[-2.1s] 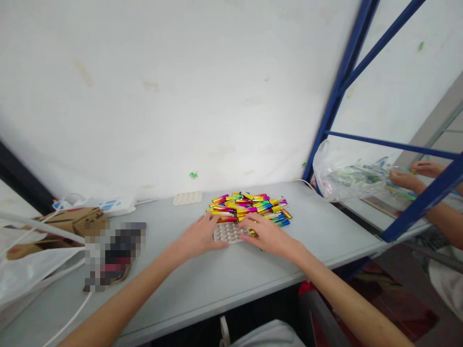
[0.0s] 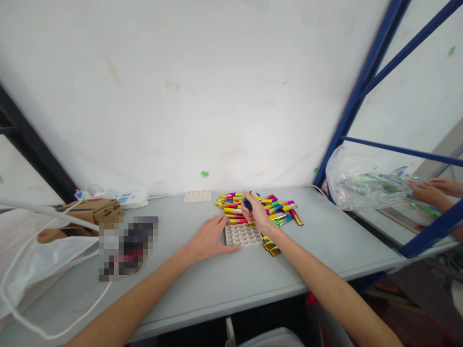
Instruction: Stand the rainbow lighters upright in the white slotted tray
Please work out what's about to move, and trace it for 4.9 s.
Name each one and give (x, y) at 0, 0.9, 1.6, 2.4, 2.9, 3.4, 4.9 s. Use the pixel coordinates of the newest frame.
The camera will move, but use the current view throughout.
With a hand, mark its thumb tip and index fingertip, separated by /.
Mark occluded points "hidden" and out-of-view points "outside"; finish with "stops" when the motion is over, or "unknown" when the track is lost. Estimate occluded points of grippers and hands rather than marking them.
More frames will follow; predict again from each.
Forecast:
blue and gold lighter: (247, 204) (228, 214) (231, 217) stops
magenta and gold lighter: hidden hidden hidden (268, 204) (261, 197) (262, 189) (255, 201)
left hand: (240, 248)/(231, 230) (233, 251)/(228, 228) (231, 250)/(229, 226) (229, 247)/(223, 229) (227, 250)/(219, 232) (234, 248)/(220, 234) (234, 249)/(220, 233)
right hand: (244, 192)/(248, 210) (227, 218)/(228, 214) (229, 222)/(233, 219) (263, 212)/(264, 211) (257, 202)/(256, 198) (260, 191)/(257, 190) (246, 198)/(252, 207)

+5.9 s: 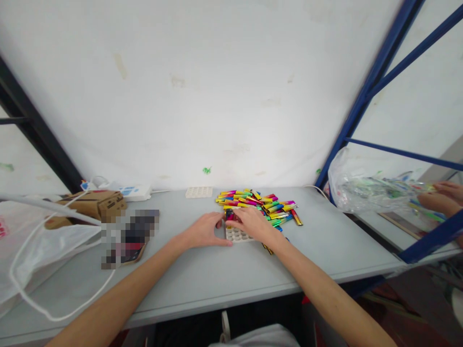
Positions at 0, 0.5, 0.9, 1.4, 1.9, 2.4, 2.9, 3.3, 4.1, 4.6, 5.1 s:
green and gold lighter: hidden (264, 209) (260, 196) (263, 198) (260, 198) (246, 216) (232, 223) stops
right hand: (226, 225)/(233, 223) (259, 220)/(260, 216) (258, 199)/(259, 198) (260, 189)/(257, 197) (256, 194)/(263, 206) (241, 204)/(246, 213) (231, 226)/(237, 227) (237, 215)/(240, 219) (253, 205)/(252, 200) (255, 192)/(255, 193) (255, 190)/(253, 201)

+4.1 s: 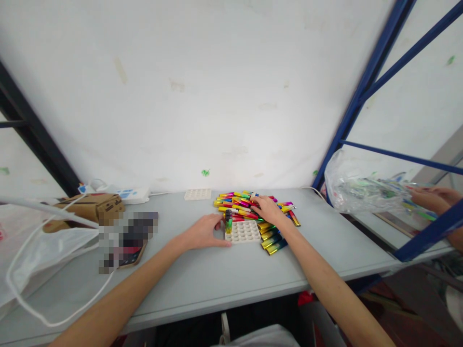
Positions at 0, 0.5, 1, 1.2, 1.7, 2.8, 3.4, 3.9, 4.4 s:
red and gold lighter: (254, 202) (257, 194) (255, 197) (257, 199) (254, 203) (227, 228) stops
right hand: (252, 206)/(250, 202) (254, 194)/(253, 195) (253, 191)/(252, 202) (255, 191)/(262, 206) (254, 191)/(250, 208) (224, 234)/(235, 229) (245, 208)/(240, 201) (247, 206)/(246, 206) (251, 194)/(253, 201)

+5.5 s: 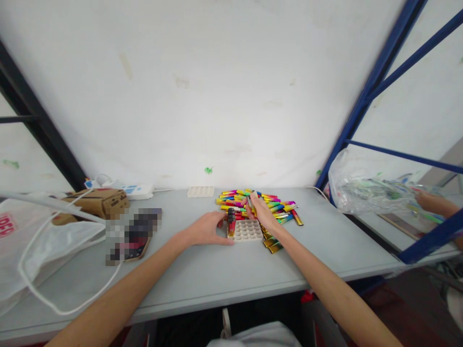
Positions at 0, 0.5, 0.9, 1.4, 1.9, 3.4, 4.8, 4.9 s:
silver and gold lighter: (251, 205) (234, 227) (231, 232) stops
right hand: (251, 195)/(243, 207) (235, 223)/(244, 224) (228, 235)/(240, 231) (240, 193)/(239, 195) (229, 200)/(227, 199) (249, 192)/(251, 204) (254, 189)/(251, 191) (254, 188)/(251, 188)

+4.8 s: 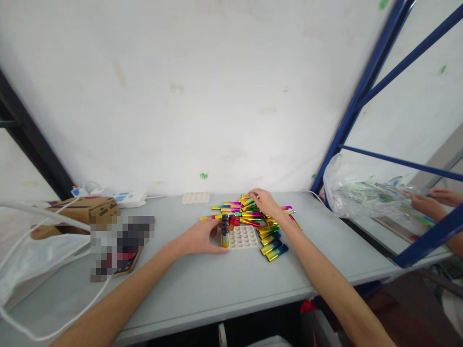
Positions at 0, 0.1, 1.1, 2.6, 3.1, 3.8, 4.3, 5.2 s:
blue and gold lighter: (252, 195) (252, 194) (253, 193) (251, 205) (248, 208) (236, 221) (233, 224) (233, 224)
right hand: (251, 194)/(248, 196) (251, 192)/(248, 193) (250, 193)/(248, 194) (242, 200)/(248, 213) (239, 205)/(243, 213) (235, 223)/(242, 226) (237, 227)/(245, 227) (250, 208)/(247, 204)

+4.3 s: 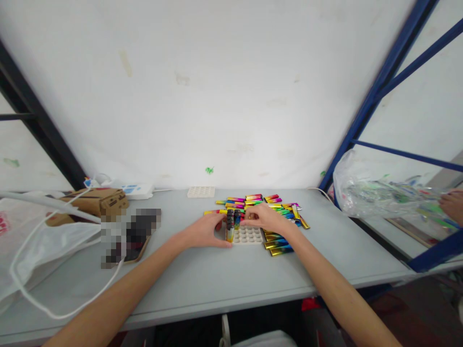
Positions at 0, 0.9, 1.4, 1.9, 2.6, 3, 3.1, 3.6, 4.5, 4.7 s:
red and gold lighter: hidden (257, 199) (262, 192) (260, 191) (261, 198) (258, 208) (256, 213) (238, 224) (233, 225) (233, 225)
right hand: (241, 223)/(249, 223) (254, 204)/(251, 200) (256, 193)/(254, 192) (255, 190)/(251, 196) (253, 194)/(259, 206) (250, 202)/(255, 211) (248, 207)/(256, 216) (237, 227)/(244, 228) (239, 197)/(240, 197) (235, 201)/(235, 199)

